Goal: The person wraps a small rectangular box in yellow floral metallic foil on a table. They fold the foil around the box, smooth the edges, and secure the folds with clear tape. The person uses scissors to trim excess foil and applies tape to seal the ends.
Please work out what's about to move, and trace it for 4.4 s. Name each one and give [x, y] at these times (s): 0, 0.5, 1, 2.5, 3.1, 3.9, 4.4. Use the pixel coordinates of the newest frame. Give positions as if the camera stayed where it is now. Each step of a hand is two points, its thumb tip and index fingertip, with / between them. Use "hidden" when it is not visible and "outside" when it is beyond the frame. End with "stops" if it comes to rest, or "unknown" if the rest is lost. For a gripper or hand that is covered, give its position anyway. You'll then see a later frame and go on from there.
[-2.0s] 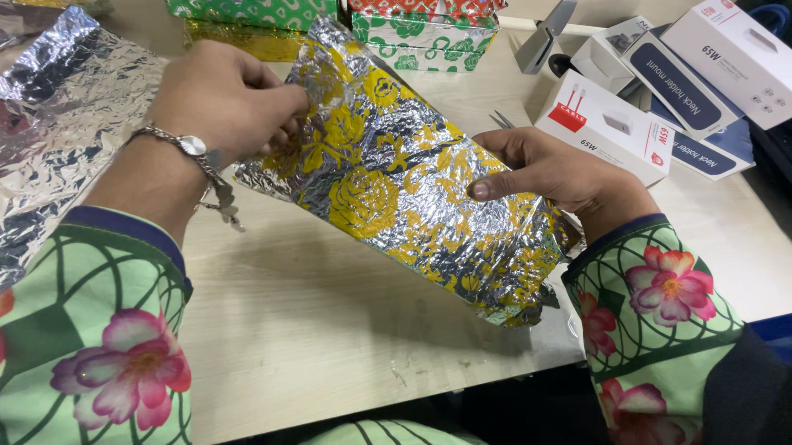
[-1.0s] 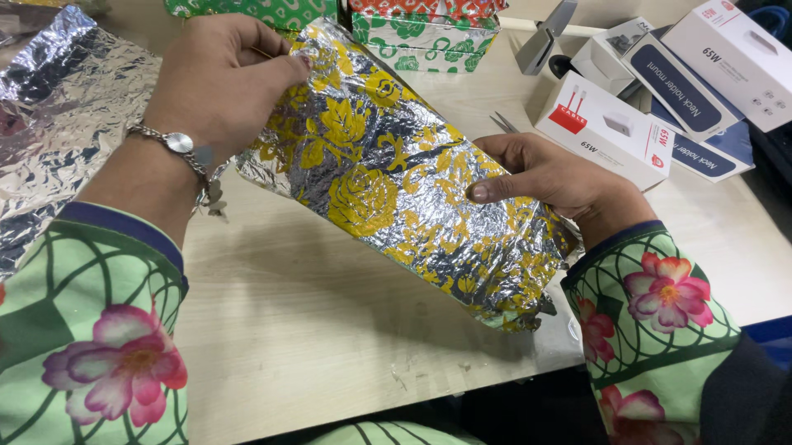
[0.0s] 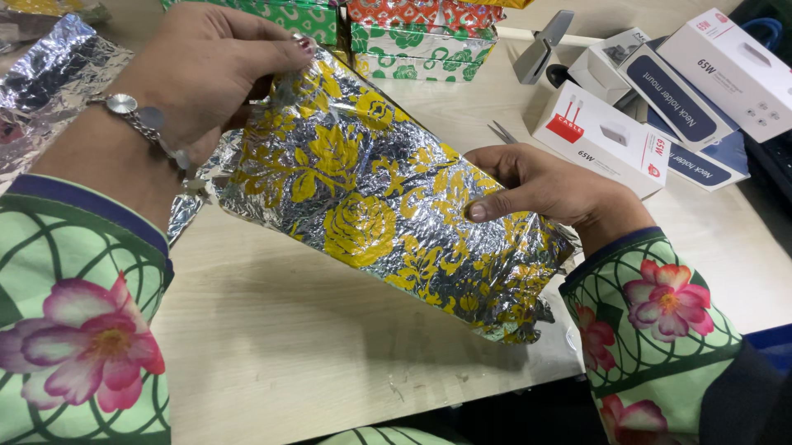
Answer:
box wrapped in yellow floral foil: [396, 198] [394, 193] [390, 202] [401, 181] [407, 160] [413, 143] [415, 142]
left hand: [303, 54]/[308, 59] [275, 89]/[286, 39] [312, 78]/[321, 59] [278, 88]/[286, 91] [257, 97]/[267, 91] [253, 67]/[257, 67] [202, 29]/[252, 97]
right hand: [471, 217]/[441, 191] [480, 218]/[446, 185] [482, 228]/[444, 197] [491, 210]/[452, 181] [496, 194]/[459, 169] [497, 174]/[466, 149] [508, 173]/[471, 150]

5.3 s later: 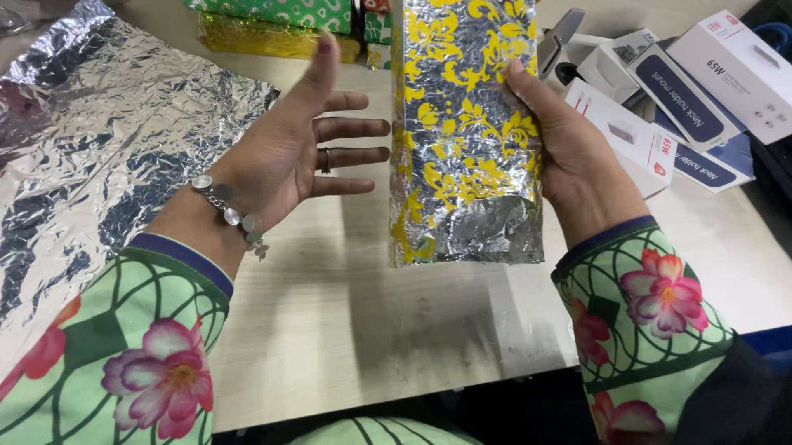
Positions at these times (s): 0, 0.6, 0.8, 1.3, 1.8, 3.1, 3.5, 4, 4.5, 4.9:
box wrapped in yellow floral foil: [468, 87] [395, 152] [385, 171] [385, 164] [381, 146] [380, 153] stops
left hand: [317, 56]/[363, 102] [360, 165]/[360, 180] [354, 186]/[350, 206] [357, 207]/[337, 197] [359, 199]/[329, 187] [352, 221]/[324, 218] [355, 228]/[311, 210] [356, 265]/[324, 206] [344, 268]/[347, 233] [333, 267]/[344, 246]
right hand: [515, 67]/[489, 72] [436, 142]/[418, 164] [415, 188]/[407, 190] [419, 204]/[423, 201] [425, 197]/[435, 186] [423, 211]/[438, 214] [427, 211]/[445, 209] [430, 247]/[460, 204] [433, 253]/[453, 240] [447, 256]/[451, 240]

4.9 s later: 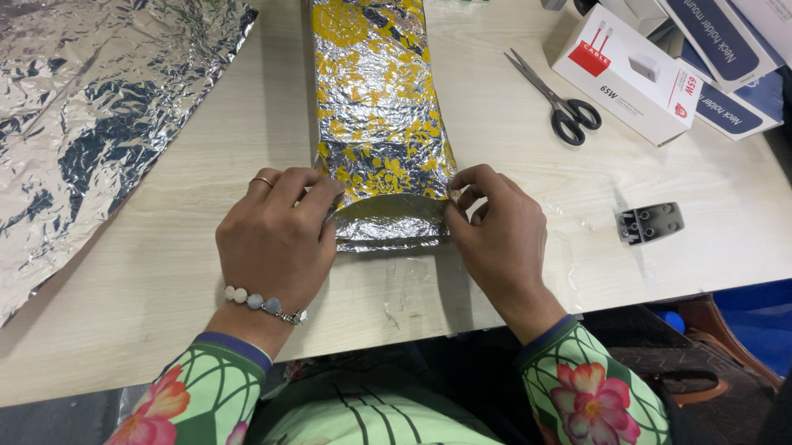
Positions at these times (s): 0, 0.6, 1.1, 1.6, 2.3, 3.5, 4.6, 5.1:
left hand: [322, 214]/[334, 191] [330, 216]/[347, 191] [332, 217]/[353, 180] [339, 217]/[352, 181] [332, 219]/[343, 197] [383, 225]/[370, 191] [317, 156]/[311, 151] [327, 173]/[303, 176]
right hand: [450, 206]/[456, 188] [445, 210]/[437, 175] [451, 212]/[426, 179] [442, 214]/[423, 178] [443, 214]/[425, 176] [424, 208]/[423, 184] [476, 162]/[470, 159] [432, 173]/[449, 180]

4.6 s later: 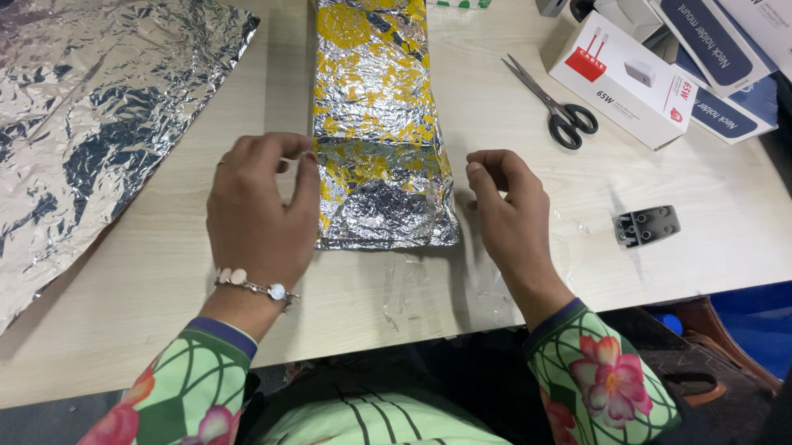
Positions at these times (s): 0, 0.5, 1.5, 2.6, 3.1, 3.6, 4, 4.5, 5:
box wrapped in yellow floral foil: [374, 77] [375, 79] [373, 92] stops
left hand: [315, 160]/[309, 155] [325, 177]/[302, 180] [328, 191]/[309, 197] [333, 201]/[317, 194] [340, 203]/[329, 185] [348, 212]/[338, 181] [356, 232]/[350, 184] [365, 230]/[358, 191] [385, 231]/[360, 193]
right hand: [471, 164]/[466, 162] [428, 176]/[446, 183] [419, 198]/[436, 186] [411, 218]/[417, 178] [404, 228]/[409, 184] [403, 228]/[402, 184] [401, 232]/[402, 188] [397, 233]/[397, 189] [389, 234]/[394, 187]

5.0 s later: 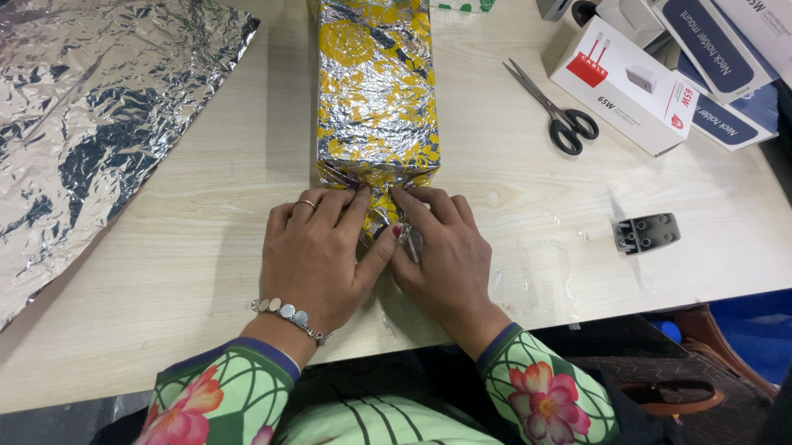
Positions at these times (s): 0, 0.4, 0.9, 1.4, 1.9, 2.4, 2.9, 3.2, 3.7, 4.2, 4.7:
box wrapped in yellow floral foil: [376, 95] [373, 96] [369, 95] [367, 98] [366, 98] [371, 91] [356, 111] [351, 109] [351, 111] stops
left hand: [387, 233]/[363, 194] [334, 233]/[355, 199] [336, 217]/[346, 199] [347, 208]/[343, 195] [352, 204]/[340, 191] [349, 181]/[346, 159] [341, 196]/[340, 184] [342, 184]/[338, 173] [338, 184]/[336, 173] [338, 181]/[332, 175] [348, 164]/[328, 168]
right hand: [391, 236]/[398, 189] [403, 231]/[392, 194] [400, 239]/[386, 196] [388, 236]/[385, 195] [401, 205]/[391, 185] [396, 174]/[412, 152] [400, 193]/[410, 183] [394, 187]/[406, 182] [394, 191]/[401, 180] [389, 179]/[400, 169] [386, 167]/[398, 170]

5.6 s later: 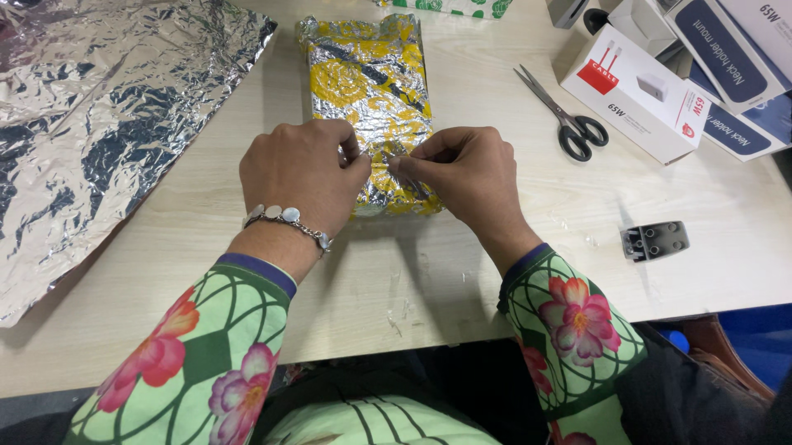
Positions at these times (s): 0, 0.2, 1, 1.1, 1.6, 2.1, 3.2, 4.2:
left hand: [360, 156]/[350, 160] [362, 158]/[348, 159] [364, 158]/[331, 150] [364, 154]/[330, 153] [396, 202]/[399, 157] [399, 211]/[398, 158] stops
right hand: [400, 163]/[416, 162] [398, 162]/[418, 165] [402, 158]/[437, 133] [402, 156]/[433, 136] [405, 158]/[432, 137] [448, 219]/[447, 214] [426, 266]/[425, 257] [432, 267]/[420, 256]

